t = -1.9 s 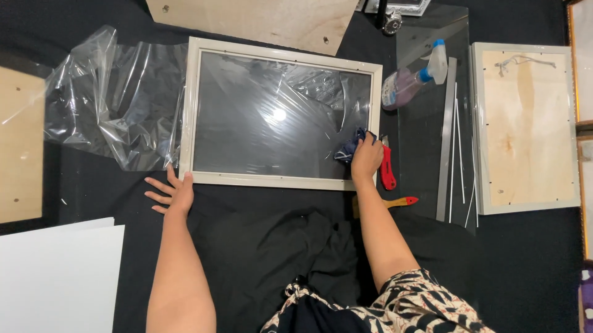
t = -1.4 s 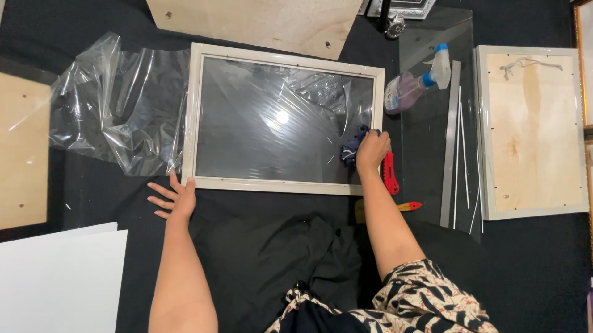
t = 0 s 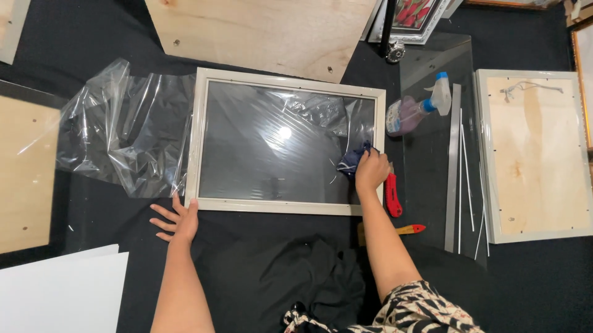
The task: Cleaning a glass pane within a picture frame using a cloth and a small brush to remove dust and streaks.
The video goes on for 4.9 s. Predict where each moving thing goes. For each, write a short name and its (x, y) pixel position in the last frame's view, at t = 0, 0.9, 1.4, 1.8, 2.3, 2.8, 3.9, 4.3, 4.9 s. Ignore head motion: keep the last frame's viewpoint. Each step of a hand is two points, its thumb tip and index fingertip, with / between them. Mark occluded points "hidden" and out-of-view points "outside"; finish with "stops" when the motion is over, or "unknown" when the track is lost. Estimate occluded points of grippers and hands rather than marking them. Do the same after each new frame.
dark blue cloth: (352, 160) (352, 142) (354, 149) (355, 117) (354, 130) (344, 119) (324, 115) (325, 117) (290, 110)
right hand: (367, 154)/(372, 151) (368, 132)/(371, 134) (369, 136)/(372, 137) (372, 103)/(375, 108) (371, 120)/(373, 124) (352, 104)/(350, 106) (335, 96)/(332, 101) (329, 100)/(332, 103) (285, 88)/(282, 94)

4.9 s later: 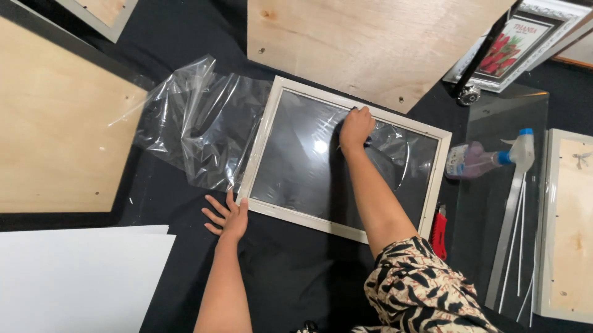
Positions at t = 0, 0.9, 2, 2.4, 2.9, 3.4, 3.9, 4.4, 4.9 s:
dark blue cloth: (357, 132) (313, 120) (298, 116) (280, 107) (283, 97) (285, 99) (282, 109) (279, 161) (279, 116)
right hand: (358, 111)/(353, 116) (323, 97)/(322, 104) (308, 102)/(308, 102) (283, 83)/(283, 88) (282, 82)/(281, 83) (284, 82)/(284, 83) (280, 97)/(279, 99) (262, 162)/(261, 161) (278, 104)/(275, 104)

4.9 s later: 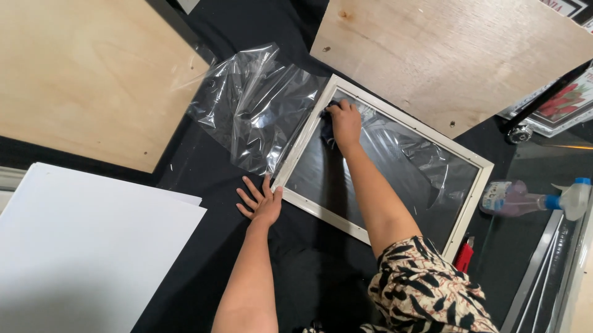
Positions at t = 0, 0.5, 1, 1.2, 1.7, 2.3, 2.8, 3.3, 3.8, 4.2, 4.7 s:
dark blue cloth: (329, 122) (305, 177) (319, 141) (314, 153) (302, 174) (305, 193) (302, 179) (340, 119) (358, 120) (309, 194) (346, 133)
right hand: (331, 111)/(328, 110) (305, 176)/(299, 174) (318, 137)/(314, 134) (313, 148)/(308, 147) (299, 173)/(296, 169) (303, 191)/(303, 193) (298, 180)/(296, 178) (329, 114)/(330, 113) (362, 113)/(357, 110) (313, 196)/(302, 195) (348, 129)/(344, 124)

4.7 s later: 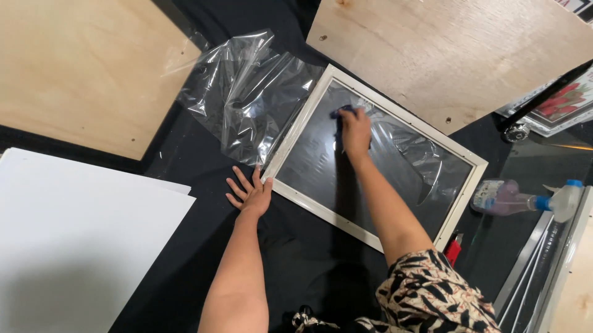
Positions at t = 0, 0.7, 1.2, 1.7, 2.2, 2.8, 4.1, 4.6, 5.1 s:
dark blue cloth: (342, 122) (368, 113) (353, 152) (316, 176) (381, 120) (379, 138) (343, 204) (392, 129) (372, 176)
right hand: (344, 118)/(340, 113) (371, 107)/(367, 104) (354, 140)/(346, 136) (316, 179)/(308, 176) (384, 117)/(382, 111) (381, 127)/(375, 127) (346, 203)/(339, 203) (397, 122)/(395, 117) (377, 165)/(373, 163)

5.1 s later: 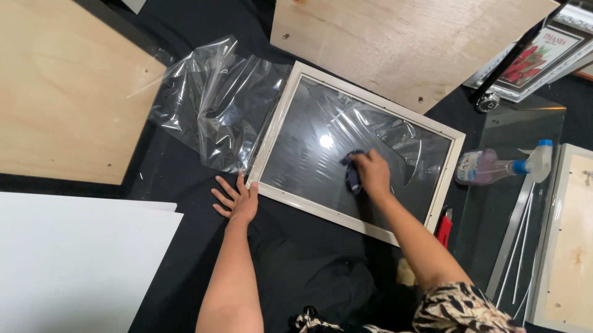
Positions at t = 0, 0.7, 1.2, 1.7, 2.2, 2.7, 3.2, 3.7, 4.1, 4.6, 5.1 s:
dark blue cloth: (353, 172) (342, 208) (378, 127) (359, 202) (378, 160) (383, 161) (366, 213) (398, 141) (369, 222) (399, 142) (378, 222)
right hand: (356, 161)/(352, 160) (344, 206)/(337, 205) (386, 116)/(383, 113) (362, 191)/(355, 189) (384, 152)/(381, 150) (389, 145)/(388, 145) (367, 207)/(363, 207) (407, 125)/(408, 124) (372, 216)/(367, 214) (412, 125)/(414, 125) (382, 213)/(382, 213)

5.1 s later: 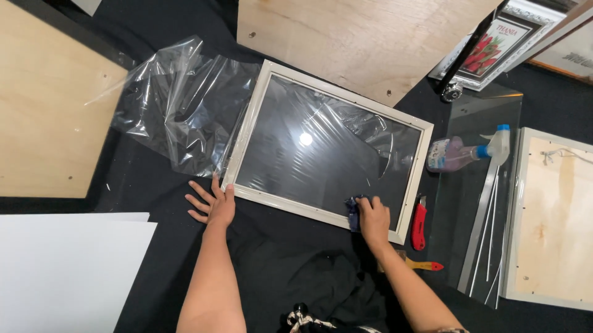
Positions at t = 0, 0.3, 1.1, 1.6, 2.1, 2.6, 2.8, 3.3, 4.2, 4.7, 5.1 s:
dark blue cloth: (355, 213) (376, 150) (377, 168) (373, 200) (397, 141) (378, 208) (391, 172) (394, 176) (396, 178) (385, 230) (392, 182)
right hand: (359, 204)/(358, 204) (385, 133)/(387, 134) (386, 150)/(387, 149) (381, 189)/(382, 191) (408, 129)/(410, 130) (388, 200)/(389, 199) (402, 158)/(407, 157) (403, 171)/(407, 170) (406, 172)/(414, 173) (389, 230)/(398, 226) (401, 174)/(405, 169)

